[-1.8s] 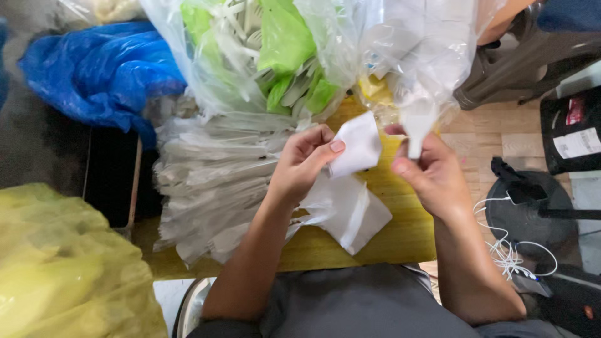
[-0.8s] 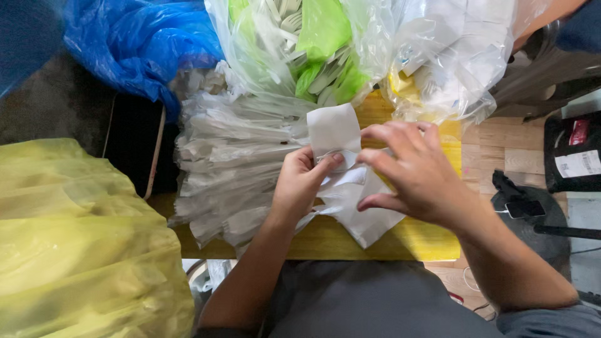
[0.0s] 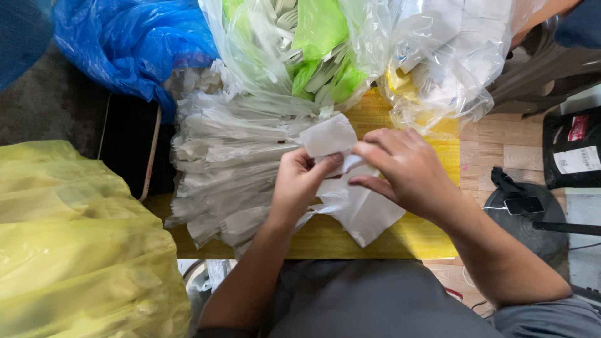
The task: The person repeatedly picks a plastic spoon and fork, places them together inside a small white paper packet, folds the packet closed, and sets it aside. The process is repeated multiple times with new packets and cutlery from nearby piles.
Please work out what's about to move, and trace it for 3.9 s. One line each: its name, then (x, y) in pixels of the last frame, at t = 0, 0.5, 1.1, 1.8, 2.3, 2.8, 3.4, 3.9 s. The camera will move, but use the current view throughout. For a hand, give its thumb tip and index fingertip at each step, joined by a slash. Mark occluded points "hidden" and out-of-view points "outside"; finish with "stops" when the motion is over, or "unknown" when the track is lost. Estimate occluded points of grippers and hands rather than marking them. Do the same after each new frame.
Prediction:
white paper napkin: (333, 146) (342, 160) (349, 159) (397, 134) (373, 168) (328, 177) (427, 126) (397, 130)
white plastic spoon and fork pair: hidden hidden hidden (421, 147) (392, 173) (362, 179) (467, 142) (431, 138)
small clear plastic sleeve: (366, 207) (366, 207) (366, 207) (359, 195) (314, 136) (336, 129) (346, 122) (333, 123)
left hand: (338, 158)/(342, 153) (348, 174)/(353, 168) (347, 168)/(345, 159) (358, 208)/(354, 191) (276, 118)/(286, 109) (302, 141)/(309, 117) (343, 141)/(325, 113) (348, 143)/(333, 110)
right hand: (355, 183)/(359, 153) (367, 176)/(366, 164) (369, 177)/(361, 171) (416, 155)/(421, 146) (394, 185)/(386, 171) (352, 190)/(347, 173) (450, 157)/(466, 126) (443, 151)/(439, 130)

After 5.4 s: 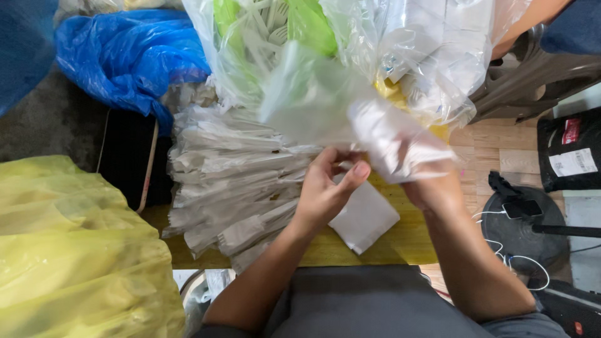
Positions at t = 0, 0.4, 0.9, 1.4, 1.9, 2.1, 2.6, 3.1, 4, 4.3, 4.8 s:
white paper napkin: (376, 131) (352, 139) (348, 135) (343, 140) (285, 124) (346, 151) (320, 152) (299, 157) (280, 171) hidden hidden
white plastic spoon and fork pair: (394, 150) (368, 155) (363, 152) (359, 156) (307, 154) (350, 177) (332, 179) (318, 173) hidden hidden hidden
small clear plastic sleeve: (362, 117) (340, 136) (358, 148) (355, 154) (303, 147) (348, 175) (342, 199) (328, 182) (325, 181) (382, 190) (386, 196)
left hand: (368, 165)/(364, 153) (372, 161)/(374, 146) (360, 150)/(364, 144) (360, 165)/(343, 126) (279, 112)/(285, 108) (347, 146)/(350, 138) (342, 150)/(343, 139) (252, 101)/(286, 86) (377, 174)/(360, 178) (373, 196)/(363, 202) (387, 185)/(390, 181)
right hand: (405, 142)/(396, 135) (373, 162)/(386, 131) (368, 167)/(383, 155) (364, 164)/(376, 151) (406, 166)/(399, 154) (394, 195)/(377, 159) (331, 193)/(341, 208) (338, 190)/(344, 207) (375, 200)/(373, 199) (409, 180)/(408, 182) (397, 136)/(397, 146)

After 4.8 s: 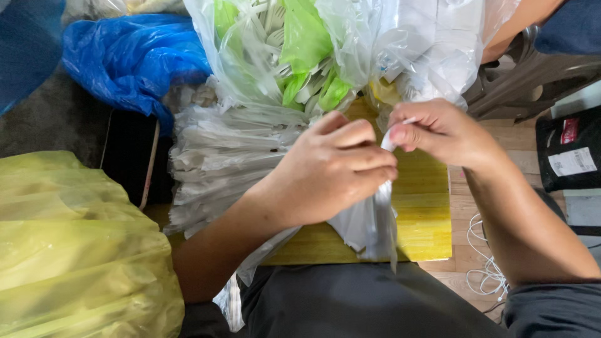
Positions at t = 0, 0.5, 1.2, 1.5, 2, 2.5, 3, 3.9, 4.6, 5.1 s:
small clear plastic sleeve: (383, 192) (370, 148) (357, 116) (372, 148) (355, 203) (340, 218) (347, 189) (197, 128) (219, 109) (219, 109)
left hand: (383, 181)/(386, 177) (376, 140)/(359, 144) (365, 152)/(360, 153) (366, 179)/(361, 167) (356, 165)/(352, 160) (355, 178)/(352, 173) (364, 178)/(363, 174) (283, 130)/(272, 129) (344, 188)/(316, 183) (353, 188)/(335, 184)
right hand: (393, 134)/(393, 144) (383, 137)/(373, 152) (364, 170)/(369, 156) (381, 179)/(390, 162) (373, 176)/(380, 161) (366, 190)/(371, 178) (364, 190)/(368, 179) (384, 190)/(383, 180) (378, 173)/(377, 165) (388, 88)/(389, 62)

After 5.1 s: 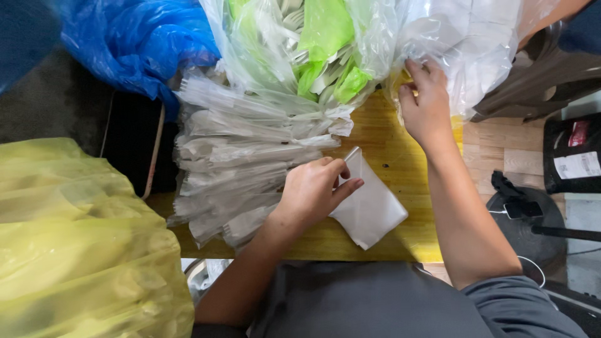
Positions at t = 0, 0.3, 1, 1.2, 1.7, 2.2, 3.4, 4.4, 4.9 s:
white plastic spoon: hidden hidden (313, 76) (322, 90) (412, 91) (376, 112) (356, 137) (363, 134) (368, 140)
crumpled white tissue wad: hidden hidden hidden hidden (340, 117) (358, 130) (345, 105) (369, 128) (363, 124)
left hand: (362, 184)/(342, 179) (347, 147)/(337, 145) (309, 80)/(302, 78) (298, 95)/(290, 92) (345, 130)/(340, 113) (354, 137)/(352, 132) (349, 113)/(346, 120) (371, 129)/(359, 104) (363, 124)/(366, 102)
right hand: (404, 80)/(407, 53) (397, 82)/(415, 46) (388, 126)/(390, 107) (367, 134)/(378, 102) (410, 124)/(410, 120) (388, 148)/(380, 142) (374, 170)/(369, 162) (377, 170)/(380, 160) (380, 169)/(384, 158)

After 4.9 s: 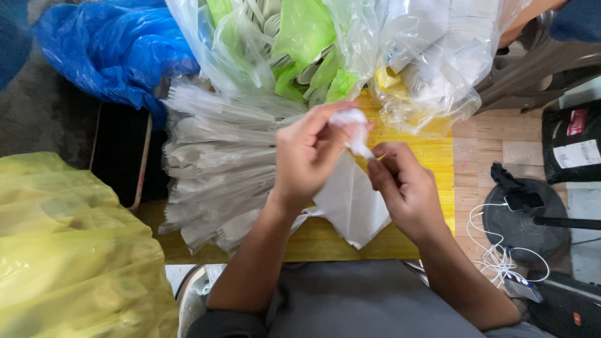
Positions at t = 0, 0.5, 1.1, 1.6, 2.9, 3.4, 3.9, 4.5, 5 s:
white plastic spoon: (358, 139) (360, 142) (354, 148) (367, 129) (370, 149) (395, 113) (466, 92) (437, 116) (408, 140)
crumpled white tissue wad: (350, 124) (353, 127) (340, 116) (372, 155) (364, 172) (357, 185) (291, 105) (253, 33) (305, 162)
white plastic fork: hidden hidden hidden hidden hidden hidden hidden outside (357, 124)
left hand: (350, 124)/(351, 102) (351, 129)/(353, 104) (345, 125)/(353, 111) (373, 156)/(381, 114) (367, 173)/(366, 160) (367, 185)/(366, 166) (273, 83)/(286, 84) (252, 31)/(256, 20) (339, 165)/(346, 161)
right hand: (371, 168)/(375, 156) (373, 170)/(378, 158) (372, 179)/(370, 168) (379, 173)/(382, 163) (390, 129)/(390, 132) (415, 117)/(410, 109) (427, 125)/(415, 116) (410, 143)/(400, 138) (362, 162)/(351, 151)

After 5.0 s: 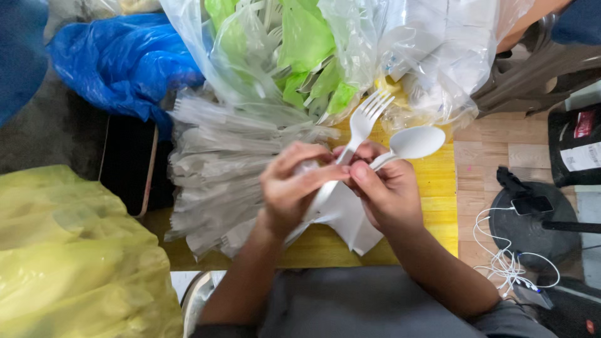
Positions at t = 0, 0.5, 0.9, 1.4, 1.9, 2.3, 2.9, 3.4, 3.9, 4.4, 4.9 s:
white plastic spoon: (408, 146) (401, 153) (390, 159) (378, 173) (374, 188) (425, 161) (480, 157) (459, 168) (462, 157) (459, 172) (483, 146)
crumpled white tissue wad: (306, 169) (316, 146) (325, 141) (349, 152) (308, 105) hidden hidden hidden hidden hidden hidden
white plastic fork: (358, 131) (345, 147) (344, 146) (341, 145) (342, 174) (381, 154) (437, 148) (445, 167) (444, 159) (440, 172) (460, 147)
left hand: (340, 172)/(347, 168) (288, 135)/(308, 135) (316, 146)/(308, 134) (340, 162)/(327, 136) (300, 110)/(291, 100) (316, 83)/(313, 81) (401, 88)/(401, 84) (394, 64)/(396, 61) (378, 110)/(375, 106) (412, 53)/(415, 44) (345, 153)/(356, 145)
right hand: (363, 168)/(353, 158) (368, 168)/(360, 167) (362, 170)/(353, 170) (356, 175)/(352, 172) (360, 198)/(353, 194) (400, 176)/(393, 177) (444, 169)/(437, 169) (434, 180)/(423, 183) (429, 171)/(422, 173) (424, 183)/(417, 186) (439, 162)/(434, 153)

